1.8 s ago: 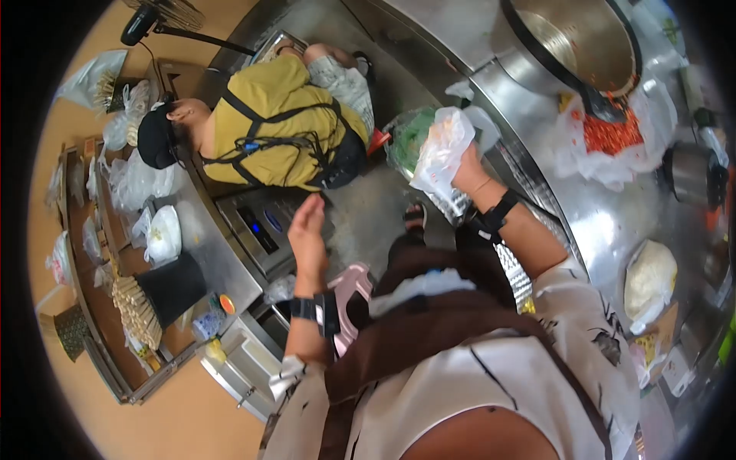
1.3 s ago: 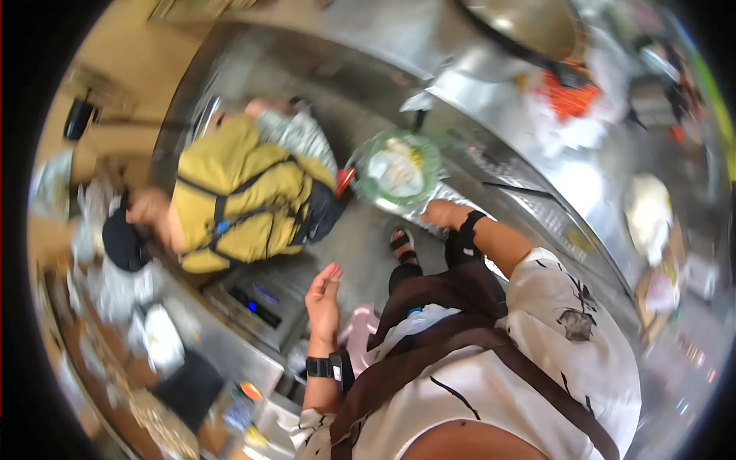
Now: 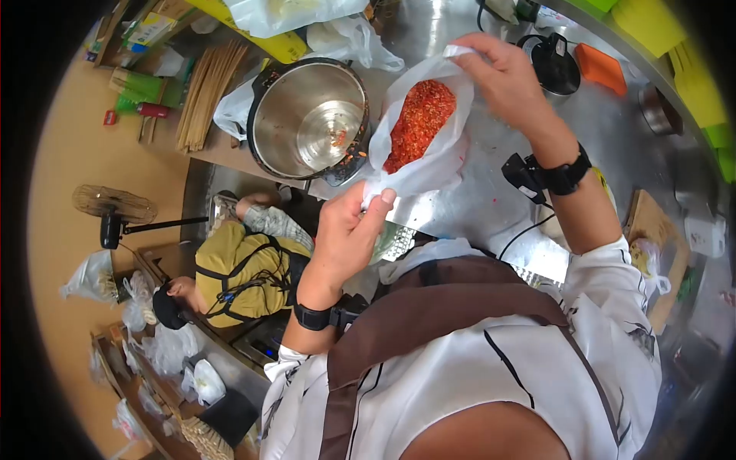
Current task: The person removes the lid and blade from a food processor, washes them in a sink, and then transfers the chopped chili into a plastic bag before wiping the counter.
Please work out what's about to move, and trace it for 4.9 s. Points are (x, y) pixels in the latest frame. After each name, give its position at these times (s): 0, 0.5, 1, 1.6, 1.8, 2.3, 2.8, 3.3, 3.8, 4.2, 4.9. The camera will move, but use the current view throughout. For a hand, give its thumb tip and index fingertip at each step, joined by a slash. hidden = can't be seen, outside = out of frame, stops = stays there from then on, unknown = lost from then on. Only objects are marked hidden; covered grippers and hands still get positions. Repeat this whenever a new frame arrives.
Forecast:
plastic bag of chopped red chili: (422, 129) (456, 177) (488, 200) (469, 229) (470, 221) (461, 206) (469, 208) (469, 198) (467, 200) (465, 193) (477, 202)
left hand: (388, 193)/(388, 205) (356, 177)/(359, 188) (393, 145)/(414, 161) (490, 200)/(502, 182) (489, 194)/(505, 178) (494, 158)/(488, 166) (472, 178)/(481, 174) (435, 183)/(446, 170) (416, 162)/(418, 197) (401, 179)/(395, 208) (483, 172)/(471, 188)
right hand: (456, 56)/(450, 48) (582, 112)/(574, 105) (623, 183)/(627, 172) (525, 227)/(525, 182) (514, 186)/(510, 155) (512, 183)/(509, 173) (485, 170)/(467, 150) (520, 156)/(513, 150) (527, 146)/(513, 142) (524, 137)/(521, 144) (550, 216)/(559, 193)

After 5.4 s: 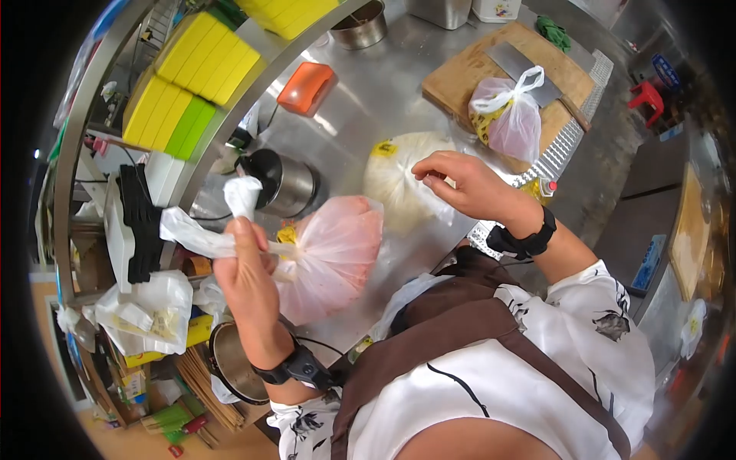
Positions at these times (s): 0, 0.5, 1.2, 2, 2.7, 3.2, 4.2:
plastic bag of chopped red chili: (327, 258) (388, 96) (425, 86) (415, 87) stops
left hand: (235, 219)/(262, 247) (360, 21)/(363, 47) (404, 63)/(383, 48) (289, 283)/(302, 271) (310, 300)/(309, 290) (319, 300)/(317, 288) (346, 278)/(340, 268)
right hand: (433, 181)/(423, 171) (530, 87)/(522, 82) (520, 71)/(515, 77) (387, 154)/(390, 156) (372, 212)/(363, 201) (391, 226)/(404, 220) (439, 186)/(434, 182)

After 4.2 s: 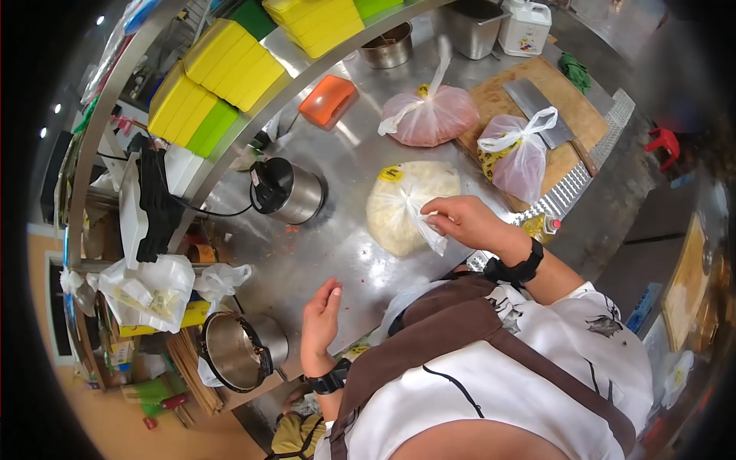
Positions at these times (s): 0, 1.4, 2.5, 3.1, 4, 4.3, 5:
green cleaning cloth: (575, 72) (575, 72) (572, 72) (571, 82) (579, 73) (560, 75) (340, 205)
left hand: (337, 290)/(334, 280) (373, 278)/(369, 266) (428, 210)/(410, 214) (446, 194)/(428, 199) (444, 230)/(428, 231) (412, 285)/(396, 283) (383, 393)/(372, 386)
right hand: (431, 220)/(428, 216) (493, 229)/(500, 232) (573, 73)/(582, 58) (574, 68)/(575, 65) (596, 65)/(588, 62) (578, 65)/(566, 59) (331, 202)/(323, 190)

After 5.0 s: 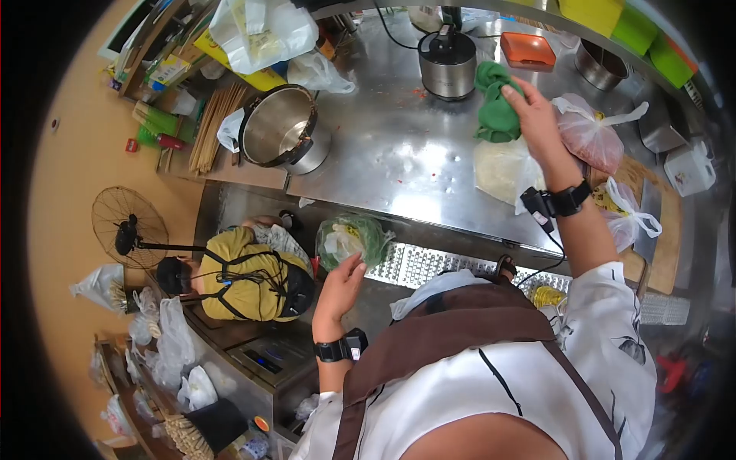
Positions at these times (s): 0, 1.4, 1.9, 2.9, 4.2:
green cleaning cloth: (497, 103) (421, 116) (382, 85) (340, 68) (331, 141)
steel food processor bowl: (283, 128) (283, 128) (283, 128) (283, 128) (285, 145)
left hand: (364, 266)/(358, 254) (327, 212)/(326, 207) (312, 234)/(311, 230) (318, 226)/(317, 228) (270, 172)/(285, 174)
right hand: (504, 91)/(501, 81) (422, 130)/(443, 104) (391, 96)/(391, 82) (343, 80)/(338, 68) (356, 149)/(344, 137)

